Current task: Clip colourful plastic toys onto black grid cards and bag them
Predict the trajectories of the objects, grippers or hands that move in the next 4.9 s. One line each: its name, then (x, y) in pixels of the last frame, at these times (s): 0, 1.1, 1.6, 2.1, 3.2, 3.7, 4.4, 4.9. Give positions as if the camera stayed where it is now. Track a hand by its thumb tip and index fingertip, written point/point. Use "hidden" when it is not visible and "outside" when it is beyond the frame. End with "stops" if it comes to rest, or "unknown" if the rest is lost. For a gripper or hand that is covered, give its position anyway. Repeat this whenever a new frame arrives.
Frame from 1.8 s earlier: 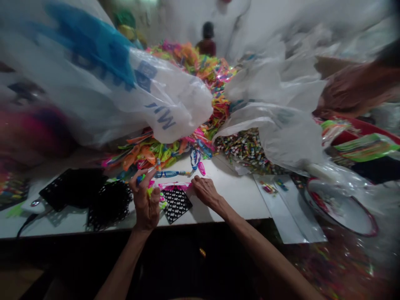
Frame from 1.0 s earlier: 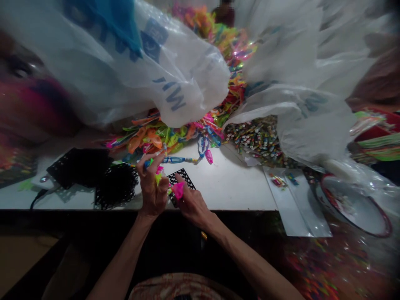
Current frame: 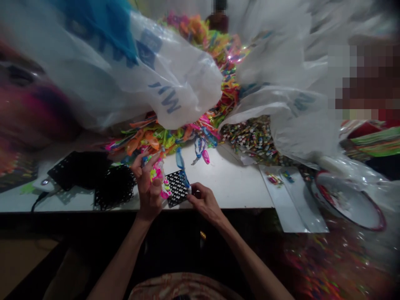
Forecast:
black grid card: (176, 187) hidden hidden (177, 184) (170, 186) (166, 183) (175, 188) (173, 188)
blue plastic toy: (181, 166) hidden hidden (161, 201) (154, 197) (150, 194) hidden hidden
blue plastic toy: hidden hidden (199, 145) (198, 147) (184, 165) (186, 174) (158, 201) hidden
pink plastic toy: (206, 155) (208, 152) (194, 163) (194, 163) (194, 163) (194, 163) (192, 165) (186, 167)
right hand: (189, 195)/(188, 193) (205, 158)/(203, 153) (209, 153)/(204, 151) (210, 153)/(205, 149) (177, 182)/(175, 171) (176, 192)/(174, 182) (199, 169)/(190, 162) (203, 176)/(200, 174)

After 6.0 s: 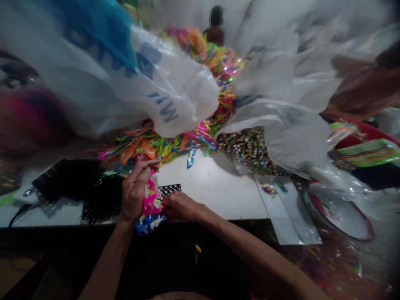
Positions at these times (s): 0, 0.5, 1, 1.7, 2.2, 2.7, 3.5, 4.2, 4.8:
blue and white plastic toy: (191, 158) (186, 169) (203, 173) (166, 169) (159, 172) (165, 176) hidden hidden hidden
blue plastic toy: hidden (187, 160) (187, 160) (187, 160) (187, 160) (187, 160) (178, 166) hidden hidden
blue plastic toy: hidden hidden (208, 144) (208, 144) (208, 144) (208, 144) (208, 144) (207, 141) (191, 168)
right hand: (166, 215)/(168, 219) (192, 166)/(189, 168) (218, 177)/(213, 174) (178, 188)/(177, 186) (169, 186)/(166, 188) (205, 159)/(201, 160) (171, 190)/(168, 184) (213, 151)/(211, 146) (200, 153)/(196, 153)

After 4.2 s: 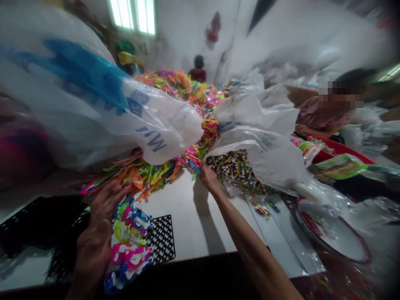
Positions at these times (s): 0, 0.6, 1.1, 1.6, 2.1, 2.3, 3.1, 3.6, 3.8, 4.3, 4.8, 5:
blue plastic toy: (194, 167) (179, 196) (165, 197) (154, 215) hidden hidden hidden hidden hidden hidden hidden hidden
green plastic toy: hidden hidden (184, 187) (184, 187) (184, 187) (182, 193) (200, 196) stops
pink plastic toy: hidden hidden (195, 168) (195, 168) (195, 168) (195, 168) (183, 197) (182, 206) (182, 206) (161, 205) (152, 226) (145, 238)
orange plastic toy: hidden hidden hidden hidden hidden hidden hidden (181, 175) (189, 198) stops
right hand: (202, 175)/(200, 170) (189, 178)/(186, 178) (175, 218)/(176, 219) (155, 232)/(155, 233) (192, 183)/(189, 183) (196, 192)/(193, 194) (188, 194)/(188, 187) (180, 185)/(176, 187) (190, 186)/(187, 188) (170, 224)/(169, 222) (159, 239)/(155, 240) (155, 246)/(154, 247)

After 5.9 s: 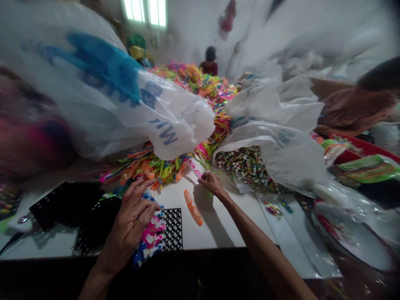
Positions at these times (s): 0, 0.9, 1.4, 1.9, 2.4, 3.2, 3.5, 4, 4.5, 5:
orange plastic toy: (193, 208) (193, 208) (193, 208) (193, 208) (193, 208) (193, 208) (185, 198) (182, 202) (156, 235) (156, 239)
pink plastic toy: (194, 169) (182, 187) (183, 213) (155, 235) (154, 232) (154, 232) (154, 232) (154, 232) hidden hidden
orange plastic toy: hidden hidden hidden hidden (215, 169) (215, 179) stops
left hand: (153, 209)/(159, 212) (153, 207)/(160, 210) (154, 206)/(161, 211) (151, 206)/(160, 209) (151, 204)/(160, 209) (151, 203)/(159, 208) (152, 203)/(161, 207) (152, 203)/(160, 207) (156, 208)/(169, 203) (157, 209)/(166, 208)
right hand: (200, 180)/(202, 183) (188, 209)/(190, 212) (173, 245)/(170, 235) (171, 248)/(162, 223) (198, 174)/(195, 170) (200, 194)/(198, 195) (204, 205)/(201, 204) (180, 230)/(182, 226) (168, 238)/(165, 242) unknown

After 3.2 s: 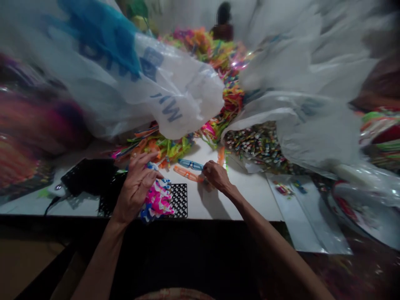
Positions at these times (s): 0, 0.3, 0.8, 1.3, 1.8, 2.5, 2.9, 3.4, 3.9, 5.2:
orange plastic toy: (186, 173) (190, 172) (184, 174) (161, 201) (160, 204) stops
blue plastic toy: (191, 165) (193, 163) (193, 163) (193, 163) (188, 165) (178, 168) (156, 174) hidden hidden hidden
left hand: (155, 173)/(164, 179) (156, 173)/(165, 179) (156, 173)/(165, 179) (160, 178)/(172, 174) (161, 179)/(170, 179) (161, 179)/(171, 176) (162, 180)/(169, 175) (159, 178)/(166, 178) stops
right hand: (206, 171)/(204, 173) (210, 182)/(208, 181) (186, 201)/(188, 198) (175, 207)/(173, 211) unknown

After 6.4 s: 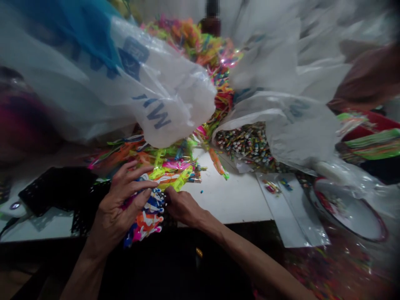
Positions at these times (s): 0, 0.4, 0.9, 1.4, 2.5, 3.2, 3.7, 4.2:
neon yellow plastic toy: (181, 179) (181, 179) (170, 179) (157, 189) (158, 195) stops
orange plastic toy: (170, 177) (170, 177) (170, 177) (170, 177) (189, 157) (157, 190) stops
left hand: (151, 192)/(160, 185) (150, 192)/(159, 178) (149, 190)/(158, 178) (154, 197)/(165, 178) (148, 195)/(161, 186) (149, 196)/(161, 178) (149, 195)/(161, 180) (209, 227)/(217, 207)
right hand: (170, 203)/(165, 194) (199, 161)/(198, 164) (180, 194)/(181, 194) (167, 197)/(165, 200) (175, 183)/(172, 183) (192, 177)/(186, 175) (206, 183)/(202, 180) (204, 185)/(202, 182)

